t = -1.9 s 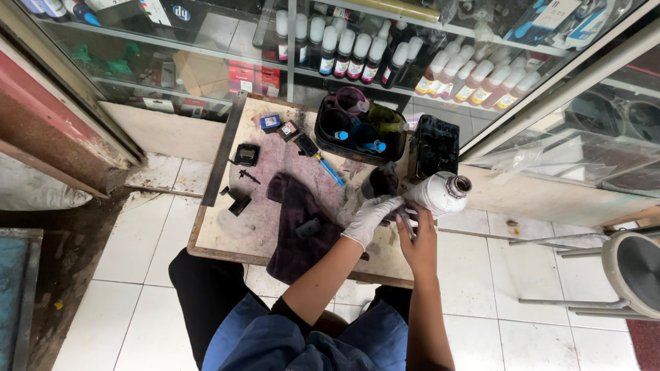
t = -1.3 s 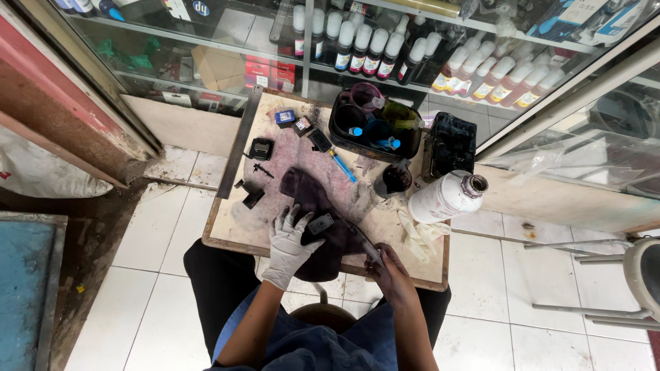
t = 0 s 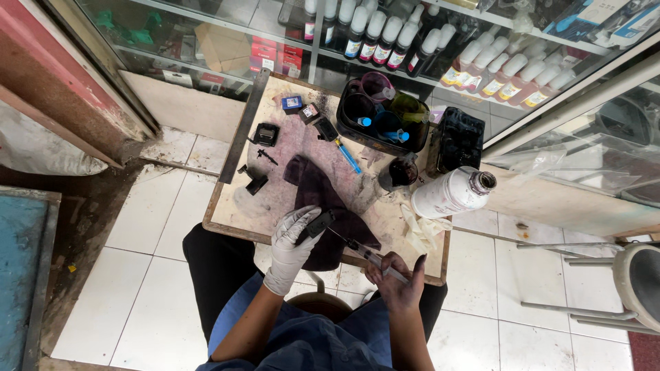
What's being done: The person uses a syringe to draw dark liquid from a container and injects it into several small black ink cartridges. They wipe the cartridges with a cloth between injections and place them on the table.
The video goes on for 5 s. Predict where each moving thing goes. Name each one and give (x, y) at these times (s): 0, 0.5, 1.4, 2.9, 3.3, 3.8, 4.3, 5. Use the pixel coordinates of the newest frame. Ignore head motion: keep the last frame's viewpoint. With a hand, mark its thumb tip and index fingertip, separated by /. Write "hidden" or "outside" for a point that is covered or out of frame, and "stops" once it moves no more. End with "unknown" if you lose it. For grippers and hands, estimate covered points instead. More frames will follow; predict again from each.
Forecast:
clear ink syringe with needle: (377, 261) (376, 259) (377, 260) (375, 260) (371, 258) (370, 257) (371, 259) (400, 242)
small black ink cartridge: (319, 224) (322, 226) (323, 228) (323, 228) (322, 228) (322, 228) (324, 231) (314, 196)
left hand: (323, 225)/(317, 214) (324, 226)/(320, 215) (326, 229)/(322, 218) (326, 229)/(321, 218) (327, 228)/(322, 219) (327, 229)/(322, 219) (327, 232)/(323, 222) (322, 200)/(314, 186)
right hand: (425, 256)/(385, 272) (422, 254)/(385, 271) (424, 253)/(391, 275) (426, 259)/(390, 276) (423, 259)/(390, 276) (422, 260)/(389, 275) (416, 262)/(391, 278) (418, 263)/(413, 258)

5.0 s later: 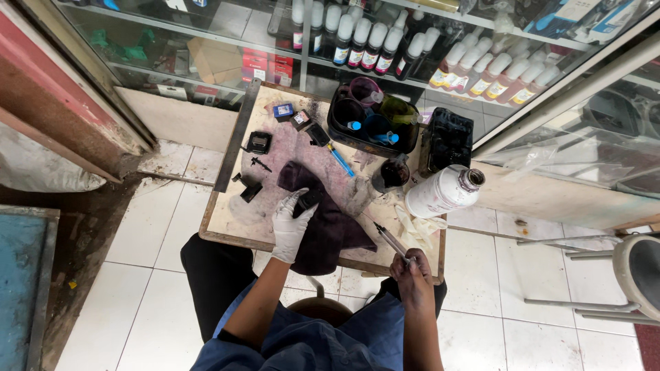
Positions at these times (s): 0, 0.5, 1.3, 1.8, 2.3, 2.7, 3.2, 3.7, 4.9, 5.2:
clear ink syringe with needle: (393, 243) (403, 239) (419, 215) (411, 206) (408, 209) (409, 207) (408, 205) (406, 203) (404, 209) (401, 203)
left hand: (315, 204)/(306, 191) (304, 213)/(291, 198) (367, 215)/(366, 211) (405, 175)/(400, 183) (409, 178)/(403, 190) (405, 173)/(398, 183) (408, 174)/(403, 184) (406, 175)/(401, 184) stops
right hand: (412, 263)/(407, 259) (414, 254)/(411, 244) (427, 228)/(427, 217) (404, 202)/(418, 184) (405, 207)/(412, 199) (405, 207)/(410, 197) (405, 209)/(407, 195) (404, 215)/(405, 197) (400, 222)/(403, 198) (396, 220)/(400, 191)

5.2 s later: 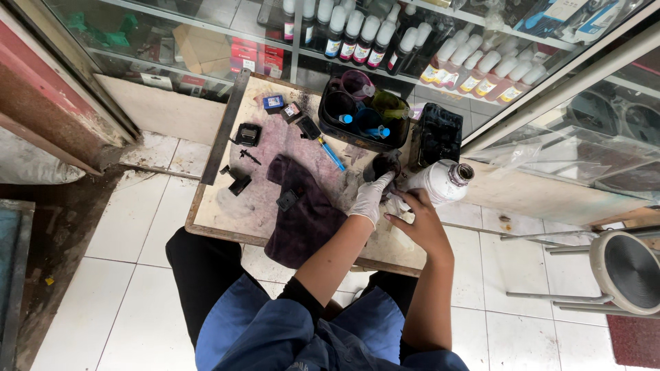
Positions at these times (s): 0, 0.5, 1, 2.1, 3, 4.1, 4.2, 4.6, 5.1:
clear ink syringe with needle: (394, 200) (395, 203) (373, 241) (361, 270) (350, 270) stops
small black ink cartridge: (288, 200) (288, 200) (287, 204) (310, 223) stops
left hand: (397, 172)/(389, 180) (390, 186)/(386, 196) (301, 220)/(281, 191) (312, 224)/(305, 214) stops
right hand: (390, 217)/(394, 188) (386, 236)/(398, 203) (395, 284)/(379, 239) (396, 312)/(364, 277) (382, 315)/(350, 276) (377, 312)/(367, 274) (377, 312)/(368, 274) (374, 312)/(364, 273) (372, 313)/(351, 281)

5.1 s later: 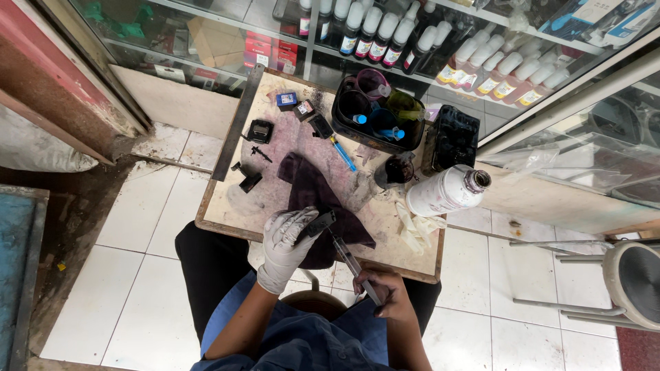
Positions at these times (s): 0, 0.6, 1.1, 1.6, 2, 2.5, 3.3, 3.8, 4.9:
clear ink syringe with needle: (354, 267) (354, 267) (354, 267) (354, 266) (408, 207) (408, 183) stops
small black ink cartridge: (320, 223) (321, 224) (320, 224) (319, 224) (300, 214) (299, 215) (295, 226) (301, 235) (302, 232)
dark purple cloth: (320, 209) (320, 209) (320, 209) (320, 209) (320, 209) (320, 209) (317, 211) (308, 202) (312, 200)
left hand: (320, 222)/(315, 215) (320, 223)/(315, 216) (319, 225)/(315, 217) (319, 225)/(313, 215) (307, 219)/(296, 207) (308, 227)/(296, 212) (305, 226)/(293, 216) (312, 238)/(303, 227) (312, 238)/(302, 223)
right hand: (378, 314)/(357, 281) (375, 311)/(358, 288) (377, 310)/(358, 287) (373, 300)/(363, 283) (419, 229)/(409, 225) (419, 189)/(411, 184) (359, 230)/(363, 226) (313, 232)/(313, 227) (316, 236)/(312, 232)

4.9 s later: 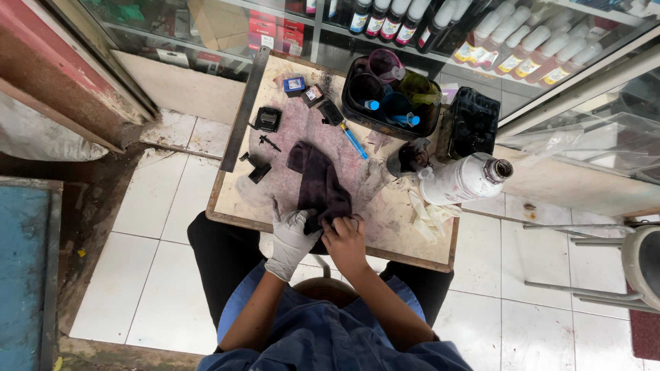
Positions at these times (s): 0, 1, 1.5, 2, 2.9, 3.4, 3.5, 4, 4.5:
clear ink syringe with needle: (423, 168) (423, 168) (423, 168) (423, 168) (423, 168) (423, 168) (423, 168) (422, 175) (421, 182)
small black ink cartridge: (312, 223) (310, 221) (310, 220) (313, 219) (316, 218) (320, 211) (319, 213) (322, 215) (326, 215)
dark purple cloth: (322, 192) (322, 194) (324, 200) (326, 200) (333, 203) (354, 218) stops
left hand: (322, 229)/(312, 214) (319, 230)/(312, 213) (325, 226)/(313, 214) (325, 223)/(313, 214) (324, 224)/(314, 211) (322, 221)/(315, 202) (322, 224)/(315, 202) (324, 230)/(318, 205) (402, 191)/(399, 192)
right hand: (327, 228)/(323, 224) (327, 227)/(322, 223) (331, 226)/(328, 224) (340, 219)/(335, 213) (349, 216)/(348, 212) (423, 212)/(424, 202) (431, 200)/(439, 184) (416, 177)/(425, 170) (417, 187)/(426, 183)

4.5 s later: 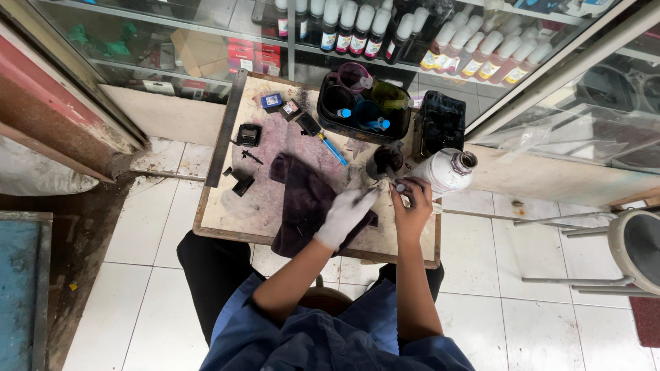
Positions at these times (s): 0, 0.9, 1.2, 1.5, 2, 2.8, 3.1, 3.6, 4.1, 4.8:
clear ink syringe with needle: (396, 180) (398, 181) (399, 183) (401, 185) (414, 186) (404, 194) (391, 202) (395, 213) (385, 216) (380, 225)
small black ink cartridge: (307, 221) (307, 221) (307, 221) (307, 221) (307, 221) (308, 221) (303, 221) (307, 219) (312, 228) (285, 223)
left hand: (379, 190)/(377, 192) (394, 162)/(392, 168) (395, 162)/(392, 168) (395, 163)/(393, 170) (380, 202)/(371, 200) (313, 233)/(315, 215) (306, 226)/(307, 211) (310, 235)/(315, 210) (311, 240)/(314, 215) (278, 210)/(280, 214)
right hand: (393, 185)/(400, 181) (393, 182)/(402, 181) (394, 186)/(404, 187) (397, 189)/(407, 189) (431, 194)/(433, 198) (409, 215)/(411, 198) (398, 226)/(399, 204) (421, 234)/(406, 215) (416, 237)/(398, 218) (408, 237)/(386, 219)

